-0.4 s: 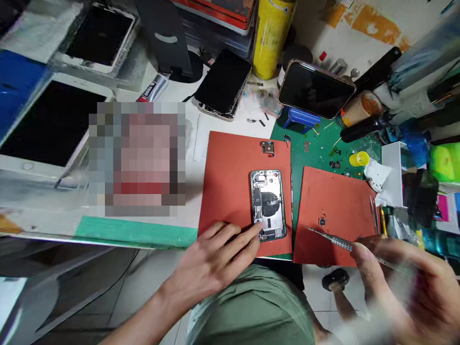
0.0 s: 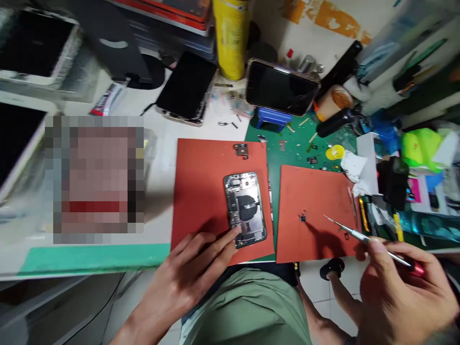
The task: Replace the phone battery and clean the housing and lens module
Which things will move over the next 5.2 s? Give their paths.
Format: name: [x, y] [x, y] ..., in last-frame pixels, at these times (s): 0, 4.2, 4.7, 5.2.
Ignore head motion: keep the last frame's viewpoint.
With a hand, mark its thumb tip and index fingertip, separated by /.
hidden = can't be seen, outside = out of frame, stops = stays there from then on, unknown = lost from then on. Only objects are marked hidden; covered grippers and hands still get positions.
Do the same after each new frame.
silver screwdriver with red cap: [374, 246] [331, 210] stops
gold screwdriver: hidden [340, 219] [281, 247] [266, 248]
left hand: [220, 253]/[239, 247] [220, 249]/[225, 243] [219, 255]/[229, 244] [212, 257]/[226, 254]
right hand: [367, 241]/[386, 247] [341, 218]/[354, 215] [275, 247]/[286, 237] [263, 247]/[275, 236]

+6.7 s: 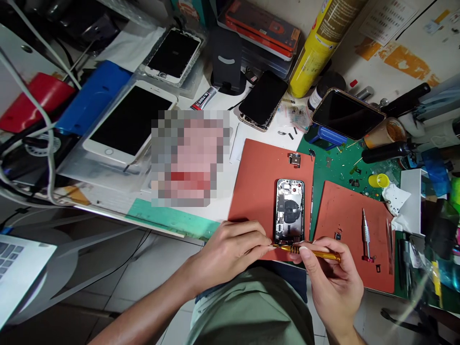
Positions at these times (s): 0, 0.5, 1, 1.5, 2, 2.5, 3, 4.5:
gold screwdriver: [309, 252] [316, 253] [331, 262] [318, 255] [315, 253] [306, 249] [304, 246] hidden
left hand: [269, 245]/[273, 252] [278, 261]/[275, 240] [265, 252]/[277, 248] [267, 253]/[276, 244] [266, 253]/[275, 245] [268, 252]/[272, 247] [266, 248]/[267, 251] [266, 244]/[276, 243]
right hand: [303, 251]/[313, 246] [310, 252]/[327, 247] [318, 255]/[329, 251] [308, 250]/[317, 246] [306, 249]/[315, 243] [299, 249]/[297, 240] [299, 241]/[292, 241] [302, 237]/[288, 240]

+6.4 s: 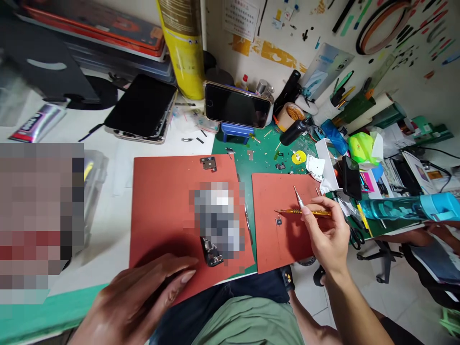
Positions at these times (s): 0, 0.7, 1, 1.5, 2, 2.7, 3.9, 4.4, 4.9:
gold screwdriver: [305, 212] [235, 253] [236, 262] [233, 264] [231, 266] [226, 265] [220, 269] [198, 277] hidden
left hand: [177, 280]/[192, 267] [187, 273]/[186, 277] [181, 275]/[188, 280] [183, 274]/[193, 277] [183, 277]/[195, 278] [193, 282]/[195, 271] [202, 307]/[215, 285] [197, 311]/[214, 285] [203, 291]/[214, 282]
right hand: [305, 209]/[311, 203] [237, 253]/[240, 236] [238, 265]/[243, 246] [236, 271]/[234, 255] [238, 272]/[224, 260] [237, 269]/[225, 254] [229, 268]/[205, 269] [201, 273]/[185, 279] [194, 264]/[177, 273]

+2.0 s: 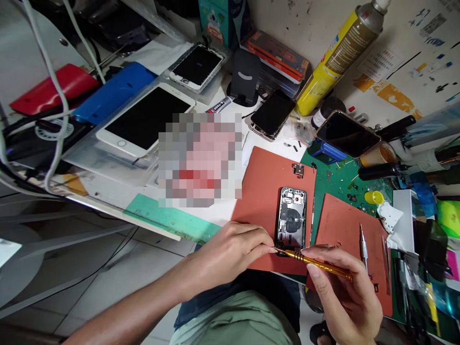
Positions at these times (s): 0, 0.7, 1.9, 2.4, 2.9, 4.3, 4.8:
gold screwdriver: [316, 263] [310, 259] [310, 259] [298, 256] hidden [302, 254] [302, 252]
left hand: [271, 248]/[273, 254] [279, 257]/[278, 249] [272, 281]/[281, 269] [272, 281]/[283, 269] [273, 268]/[285, 266] stops
right hand: [314, 271]/[319, 255] [313, 268]/[321, 251] [311, 264]/[304, 253] [299, 254]/[287, 251] [298, 244]/[283, 243] [294, 252]/[290, 253] [297, 246]/[291, 249]

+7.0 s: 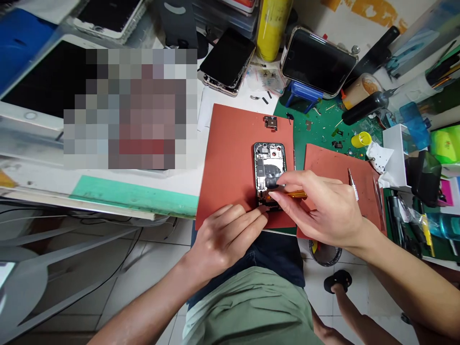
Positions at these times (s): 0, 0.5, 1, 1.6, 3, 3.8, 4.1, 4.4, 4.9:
gold screwdriver: [289, 194] [284, 199] [282, 200] [294, 199] [285, 205] [291, 199] [310, 195] [305, 198] [307, 205]
left hand: [254, 224]/[269, 219] [258, 225]/[267, 224] [258, 227]/[269, 222] [255, 224]/[267, 218] [257, 228]/[268, 220] [252, 210]/[264, 205] [256, 209]/[264, 196] [258, 210]/[263, 192] [254, 210]/[262, 189]
right hand: [278, 194]/[277, 190] [274, 196]/[271, 198] [275, 200]/[266, 198] [286, 199]/[280, 189] [282, 200]/[277, 211] [286, 199]/[278, 198] [299, 194]/[296, 188] [293, 197]/[292, 193] [296, 204]/[294, 200]

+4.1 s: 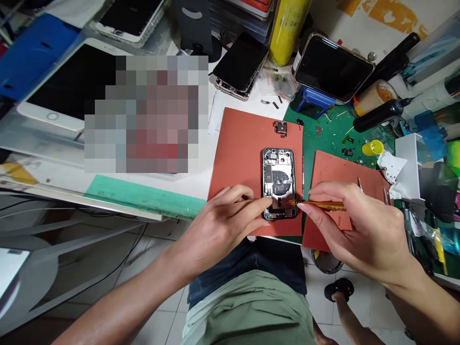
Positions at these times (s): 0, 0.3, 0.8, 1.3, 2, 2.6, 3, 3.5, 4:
opened phone housing: [279, 184] [279, 184] [279, 184] [279, 184] [274, 183] [264, 178] [260, 185] [265, 198] [275, 203]
gold screwdriver: [320, 205] [314, 208] [316, 215] [369, 218] [387, 180] [373, 185] [375, 190] stops
small black SIM tray: hidden hidden hidden hidden hidden hidden [385, 234] [373, 236] [314, 229]
left hand: [263, 216]/[272, 203] [265, 217]/[271, 198] [260, 216]/[271, 196] [254, 210]/[279, 194] [273, 189]/[290, 192] [265, 186]/[278, 187] [252, 186]/[266, 179] [257, 204]/[268, 186] [271, 213]/[269, 201]
right hand: [309, 204]/[307, 199] [302, 207]/[301, 203] [305, 214]/[304, 211] [365, 224]/[378, 225] [401, 186]/[386, 178] [387, 189]/[375, 185] [397, 237]/[383, 229] [377, 238]/[372, 233] [325, 229]/[307, 226]

